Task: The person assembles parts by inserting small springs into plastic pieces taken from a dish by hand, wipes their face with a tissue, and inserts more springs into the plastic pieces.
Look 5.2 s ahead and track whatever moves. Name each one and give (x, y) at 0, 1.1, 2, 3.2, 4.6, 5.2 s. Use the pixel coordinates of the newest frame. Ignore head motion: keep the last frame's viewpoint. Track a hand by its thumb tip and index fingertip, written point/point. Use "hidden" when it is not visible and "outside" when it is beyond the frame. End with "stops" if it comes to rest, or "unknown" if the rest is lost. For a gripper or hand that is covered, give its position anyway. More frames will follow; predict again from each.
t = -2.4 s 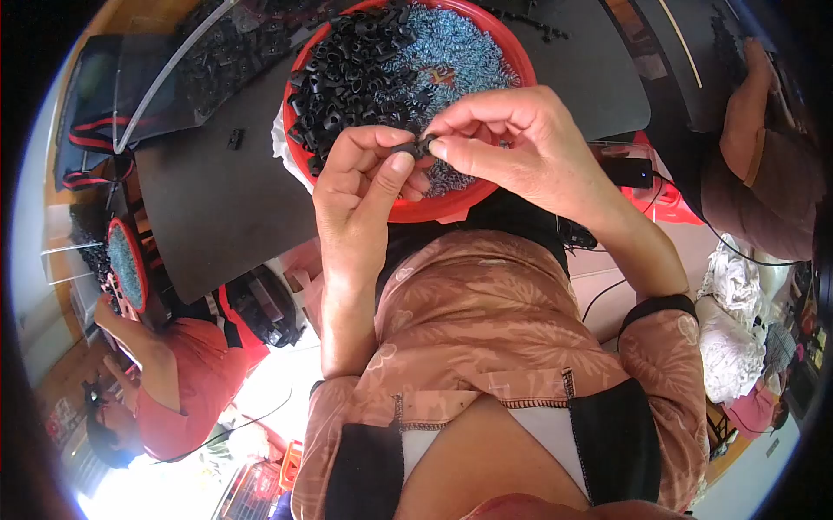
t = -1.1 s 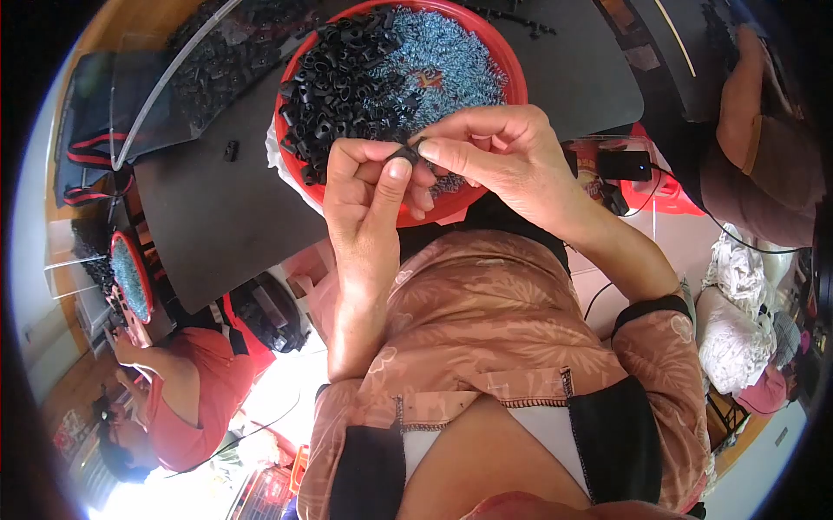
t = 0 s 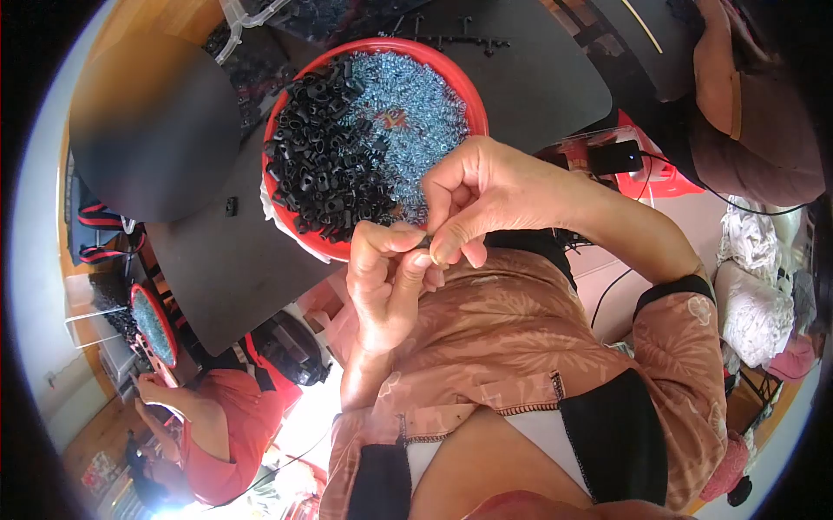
black plastic piece: (424, 243) (229, 239) hidden hidden hidden hidden
black plastic piece: hidden hidden hidden (320, 209) (363, 190) hidden
left hand: (425, 249)/(405, 239) (233, 209)/(225, 203) (103, 165)/(85, 174) (328, 209)/(319, 204) (347, 193)/(351, 178) (368, 189)/(356, 179)
right hand: (435, 262)/(441, 246) (431, 153)/(437, 143) (386, 170)/(381, 158) (390, 153)/(388, 147) (366, 175)/(364, 170) (362, 175)/(358, 153)

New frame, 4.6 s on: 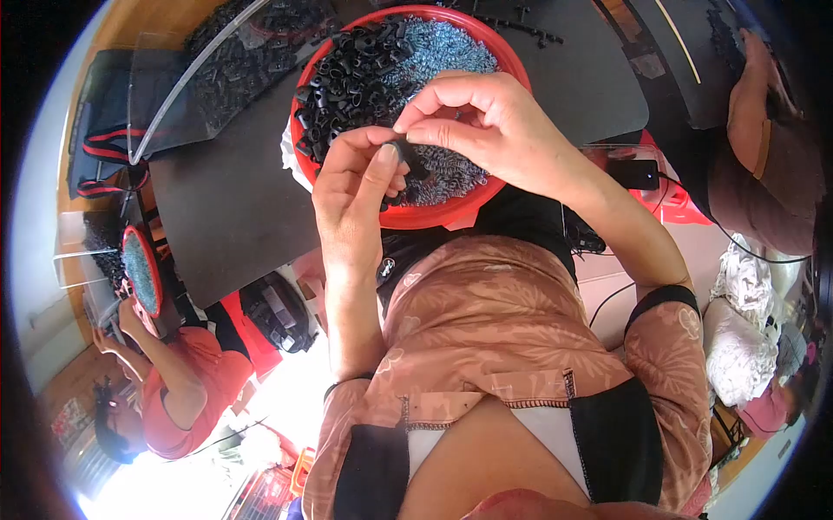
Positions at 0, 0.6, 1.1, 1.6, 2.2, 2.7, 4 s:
black plastic piece: (401, 148) hidden hidden hidden (426, 156) (414, 141) (374, 235)
left hand: (385, 148)/(390, 134) (406, 148)/(398, 135) (406, 133)/(408, 130) (407, 130)/(408, 126) (416, 139)/(424, 135) (410, 151)/(404, 121) (371, 239)/(369, 226)
right hand: (412, 132)/(408, 126) (410, 129)/(408, 106) (439, 118)/(424, 103) (427, 99)/(434, 105) (436, 135)/(429, 119) (436, 123)/(435, 114) (387, 218)/(370, 200)

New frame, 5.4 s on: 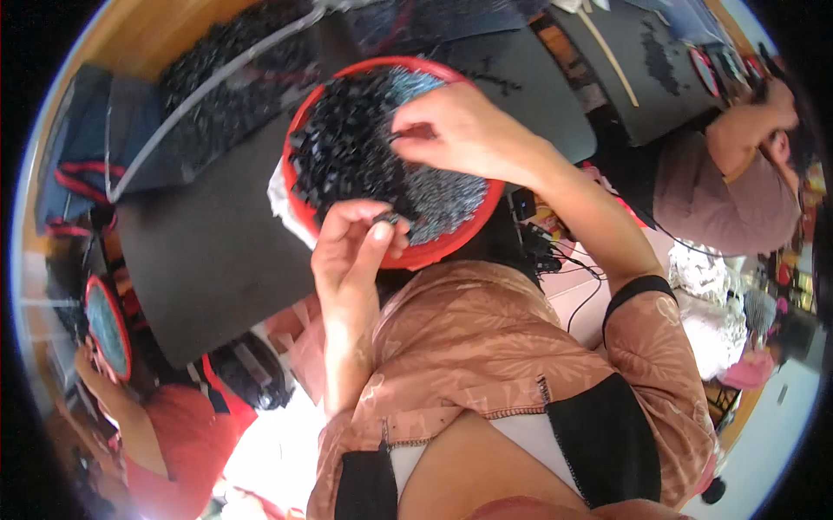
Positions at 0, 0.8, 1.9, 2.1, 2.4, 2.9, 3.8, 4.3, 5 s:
black plastic piece: (387, 218) (390, 216) (406, 224) (411, 226) (418, 223) (426, 222) (453, 265) (456, 254) hidden
left hand: (383, 225)/(380, 209) (387, 221)/(381, 210) (403, 229)/(396, 218) (406, 234)/(400, 223) (409, 234)/(403, 224) (419, 229)/(417, 222) (447, 270)/(444, 261) (446, 258)/(442, 248) (357, 141)/(353, 126)
right hand: (400, 154)/(407, 138) (421, 215)/(433, 209) (436, 221)/(438, 215) (436, 224)/(434, 217) (438, 221)/(448, 227) (446, 224)/(452, 224) (462, 276)/(478, 268) (467, 270)/(484, 247) (487, 214)/(500, 209)

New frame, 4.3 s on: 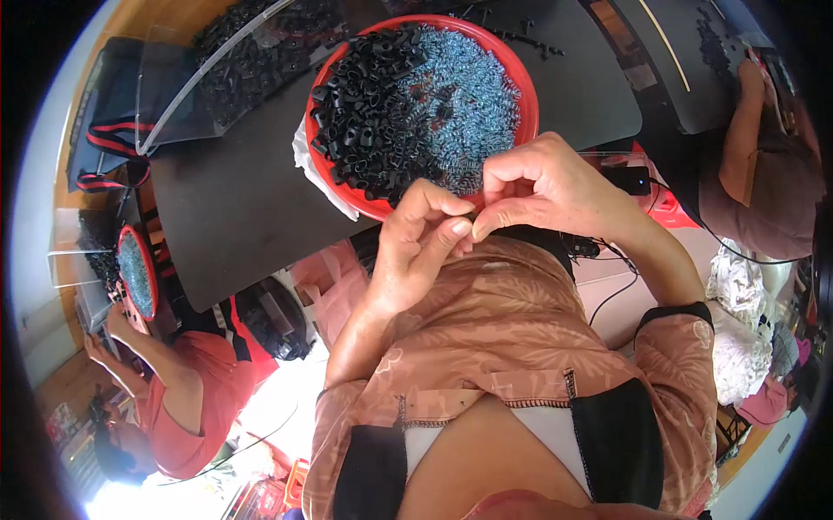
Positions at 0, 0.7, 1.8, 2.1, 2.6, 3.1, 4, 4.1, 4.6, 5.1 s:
black plastic piece: hidden hidden hidden hidden hidden (435, 117) (434, 127) (432, 133) (439, 183) (441, 195)
small metal spring: hidden hidden hidden hidden hidden (466, 82) (447, 119) (445, 123) hidden hidden
left hand: (459, 221)/(456, 210) (375, 95)/(371, 80) (396, 107)/(396, 99) (426, 114)/(425, 112) (423, 108)/(424, 106) (433, 120)/(431, 108) (430, 136)/(429, 106) (430, 142)/(426, 110) (440, 188)/(423, 148) (436, 191)/(431, 160)
right hand: (478, 235)/(502, 213) (507, 177)/(525, 175) (466, 94)/(465, 83) (468, 102)/(472, 88) (460, 90)/(463, 102) (475, 90)/(474, 89) (465, 124)/(465, 115) (464, 123)/(454, 111) (457, 178)/(460, 163) (456, 205)/(442, 177)

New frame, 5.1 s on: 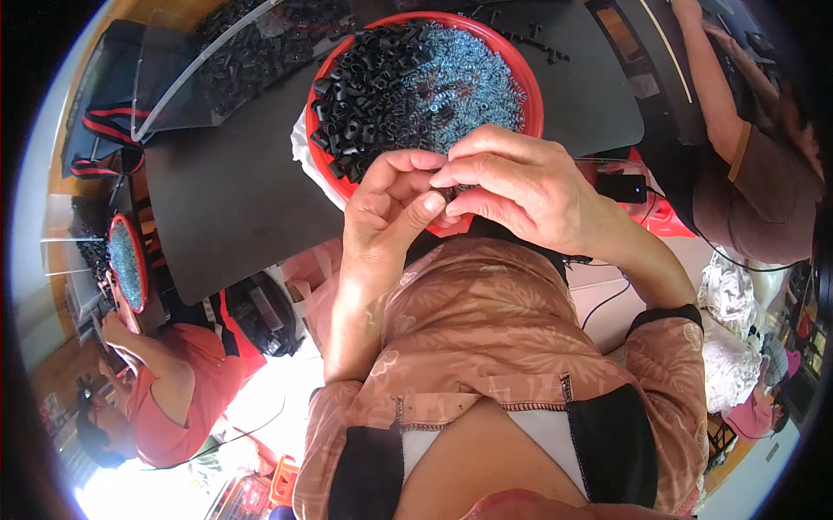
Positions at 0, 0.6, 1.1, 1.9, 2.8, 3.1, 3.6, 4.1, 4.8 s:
black plastic piece: (444, 195) (419, 186) (416, 178) (417, 178) (416, 179) (415, 176) (425, 176) (449, 189) hidden
left hand: (438, 190)/(434, 158) (415, 190)/(416, 176) (414, 182)/(415, 169) (412, 183)/(414, 167) (410, 181)/(415, 166) (409, 178)/(409, 162) (422, 181)/(419, 170) (442, 197)/(439, 186) (215, 25)/(214, 14)
right hand: (459, 206)/(447, 176) (425, 92)/(432, 86) (434, 77)/(435, 70) (427, 97)/(427, 85) (424, 91)/(426, 83) (446, 139)/(425, 132) (448, 171)/(438, 160) (460, 196)/(467, 190) (480, 173)/(482, 182)

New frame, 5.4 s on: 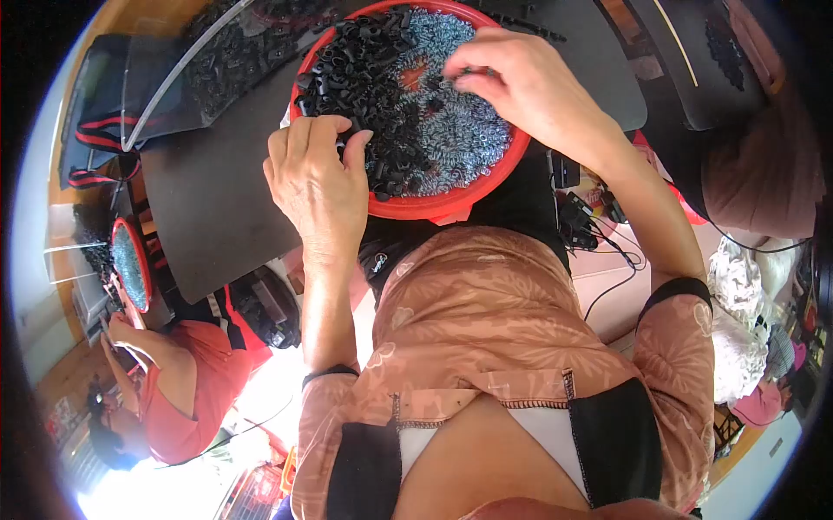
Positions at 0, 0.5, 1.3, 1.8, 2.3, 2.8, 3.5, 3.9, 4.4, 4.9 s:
black plastic piece: (346, 138) (346, 144) (386, 129) (386, 138) (400, 148) hidden hidden hidden (434, 175) hidden
small metal spring: hidden hidden (401, 121) (398, 133) (397, 131) (397, 136) (410, 133) (422, 130) (435, 137) (441, 132)
left hand: (361, 133)/(344, 129) (357, 139)/(349, 132) (382, 142)/(376, 125) (378, 147)/(376, 133) (384, 147)/(386, 134) (393, 144)/(385, 134) (399, 139)/(401, 134) (411, 139)/(412, 137) (420, 139)/(442, 156) (427, 144)/(422, 128)
right hand: (459, 85)/(459, 72) (446, 85)/(446, 79) (411, 114)/(398, 111) (414, 127)/(397, 107) (422, 121)/(389, 90) (406, 130)/(423, 124) (424, 150)/(443, 133) (439, 136)/(451, 123) (441, 132)/(462, 121) (447, 119)/(446, 151)

